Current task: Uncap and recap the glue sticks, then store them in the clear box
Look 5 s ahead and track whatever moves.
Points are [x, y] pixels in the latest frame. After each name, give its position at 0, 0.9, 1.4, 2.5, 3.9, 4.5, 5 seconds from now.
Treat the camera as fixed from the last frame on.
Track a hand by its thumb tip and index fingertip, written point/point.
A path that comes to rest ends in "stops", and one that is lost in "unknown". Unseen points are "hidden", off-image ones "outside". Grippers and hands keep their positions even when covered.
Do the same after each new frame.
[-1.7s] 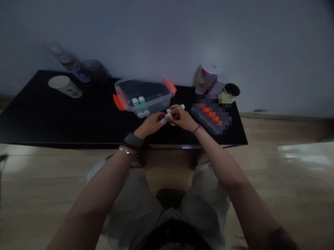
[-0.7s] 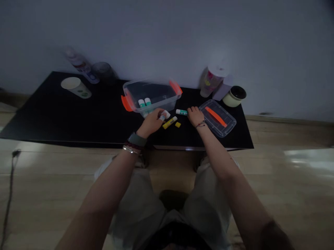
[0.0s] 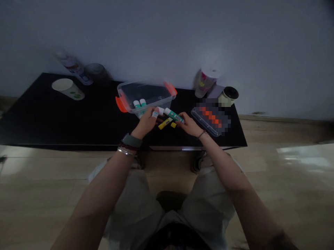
green and white glue stick: [174, 116] [175, 121] [172, 121] [176, 127] [171, 116] [171, 116] [159, 108]
white glue stick cap: [161, 111] [168, 118] [167, 118] [171, 122] [160, 107] [160, 110] hidden
left hand: [159, 108]/[161, 111] [167, 115]/[168, 121] [165, 111]/[167, 118] [171, 119]/[174, 124] [166, 110]/[165, 109] [169, 113]/[166, 112] unknown
right hand: [176, 122]/[177, 119] [175, 125]/[178, 121] [172, 125]/[174, 120] [168, 135]/[173, 135] [175, 111]/[176, 120] [167, 121]/[173, 111] [171, 120]/[176, 106]

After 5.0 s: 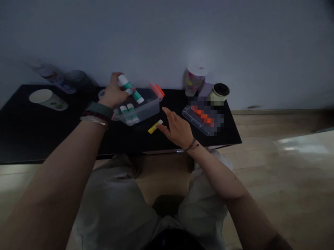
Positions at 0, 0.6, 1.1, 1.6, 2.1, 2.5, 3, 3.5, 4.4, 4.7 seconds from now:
green and white glue stick: [145, 112] [136, 106] [135, 107] [132, 109] stops
yellow glue stick: [154, 127] [154, 127] [154, 127] [158, 124] [157, 120] [162, 120] [160, 122] [155, 124] [163, 128] [161, 128]
yellow glue stick cap: [163, 128] [163, 128] [163, 128] [163, 127] [170, 112] [163, 109] [162, 110] [157, 115] [165, 123] [163, 123]
right hand: [155, 124]/[161, 109] [151, 128]/[158, 114] [162, 122]/[167, 116] [164, 128]/[167, 124] [167, 113]/[170, 116] [163, 107]/[160, 112] [160, 109]/[162, 115] [158, 114]/[156, 113] [163, 118]/[167, 126] [162, 117]/[166, 126]

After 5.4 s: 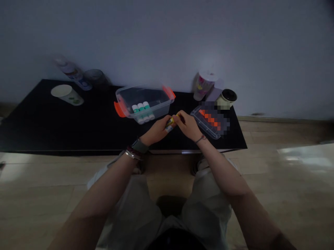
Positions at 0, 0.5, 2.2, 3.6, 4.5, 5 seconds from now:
yellow glue stick: [171, 122] [179, 114] hidden [182, 124] stops
yellow glue stick cap: [178, 115] [188, 110] hidden hidden hidden hidden
clear box with orange latches: [145, 103] [145, 104] [175, 123] [171, 118] [170, 122] [171, 121]
clear lid with orange handle: [210, 121] [210, 121] [210, 121] hidden [174, 111] [169, 114]
left hand: [175, 125]/[174, 124] [151, 113]/[147, 103] [159, 138]/[167, 137] [161, 134]/[166, 127] [135, 107]/[144, 108] [143, 112]/[145, 109]
right hand: [172, 115]/[177, 121] [183, 107]/[185, 111] unknown

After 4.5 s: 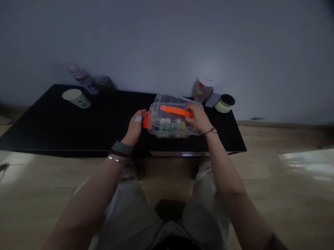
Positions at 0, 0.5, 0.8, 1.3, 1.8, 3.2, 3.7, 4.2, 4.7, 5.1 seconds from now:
left hand: [139, 109]/[147, 111] [147, 114]/[148, 111] [150, 118]/[151, 112] [150, 112]/[149, 106] [161, 114]/[156, 103] [154, 114]/[144, 109] [155, 116]/[146, 109] [154, 115]/[148, 108] [157, 117]/[148, 106] [158, 118]/[153, 105]
right hand: [185, 118]/[182, 111] [178, 119]/[175, 114] [181, 118]/[182, 109] [183, 114]/[187, 105] [182, 116]/[185, 107] [193, 115]/[194, 111] stops

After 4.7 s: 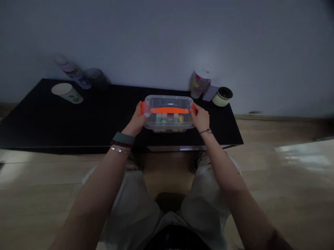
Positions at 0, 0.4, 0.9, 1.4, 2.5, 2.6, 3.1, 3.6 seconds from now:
white cabinet drawer: [188, 149] [188, 149] [188, 149] [189, 151] [190, 167] [190, 169] [188, 171] [188, 170]
left hand: [152, 112]/[143, 100] [153, 112]/[148, 99] [155, 114]/[153, 99] [159, 134]/[165, 123] [168, 171]/[171, 170] [167, 172]/[170, 171] [164, 175]/[168, 171] [164, 174]/[168, 171]

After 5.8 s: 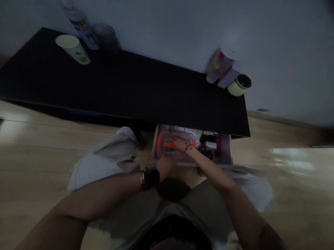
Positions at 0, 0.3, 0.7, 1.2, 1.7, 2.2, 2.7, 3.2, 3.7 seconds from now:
white cabinet drawer: hidden [192, 163] [193, 154] [196, 142] [197, 135] stops

